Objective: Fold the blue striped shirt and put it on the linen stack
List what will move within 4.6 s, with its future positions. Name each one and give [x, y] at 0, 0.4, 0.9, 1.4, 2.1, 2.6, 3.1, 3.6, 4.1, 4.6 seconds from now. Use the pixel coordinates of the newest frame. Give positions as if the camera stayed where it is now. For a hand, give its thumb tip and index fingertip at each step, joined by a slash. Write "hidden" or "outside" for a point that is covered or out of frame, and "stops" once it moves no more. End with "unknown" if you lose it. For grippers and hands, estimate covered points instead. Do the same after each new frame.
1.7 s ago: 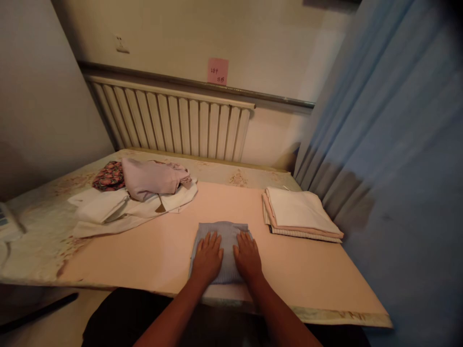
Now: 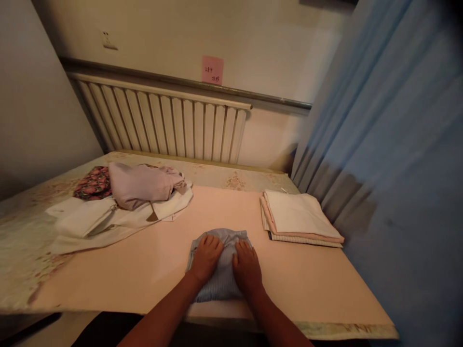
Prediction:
blue striped shirt: [221, 263] [220, 264] [220, 263] [222, 266] [226, 272] [224, 269] [225, 263] stops
left hand: [219, 248]/[220, 249] [221, 256]/[222, 259] [210, 238]/[213, 239] [215, 248]/[216, 249] [215, 261]/[218, 263] [206, 245]/[210, 245] [207, 232]/[205, 231] [222, 256]/[227, 244] [214, 253]/[214, 239] [219, 265]/[222, 251]
right hand: [237, 255]/[235, 244] [237, 255]/[235, 244] [237, 255]/[235, 243] [240, 254]/[238, 243] [238, 242]/[226, 237] [238, 237]/[238, 239] [241, 228]/[238, 228] [231, 258]/[226, 246] [234, 257]/[234, 244] [228, 264]/[226, 251]

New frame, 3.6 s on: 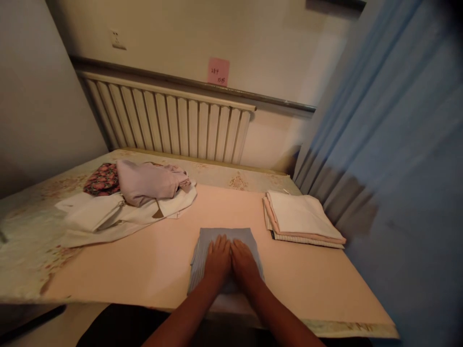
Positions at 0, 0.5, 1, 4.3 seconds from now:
blue striped shirt: [226, 259] [226, 259] [226, 259] [297, 208]
left hand: [227, 253]/[231, 242] [218, 250]/[219, 237] [224, 261]/[226, 248] [289, 207]/[285, 202]
right hand: [235, 255]/[230, 244] [238, 255]/[238, 242] [233, 261]/[231, 249] [318, 208]/[315, 204]

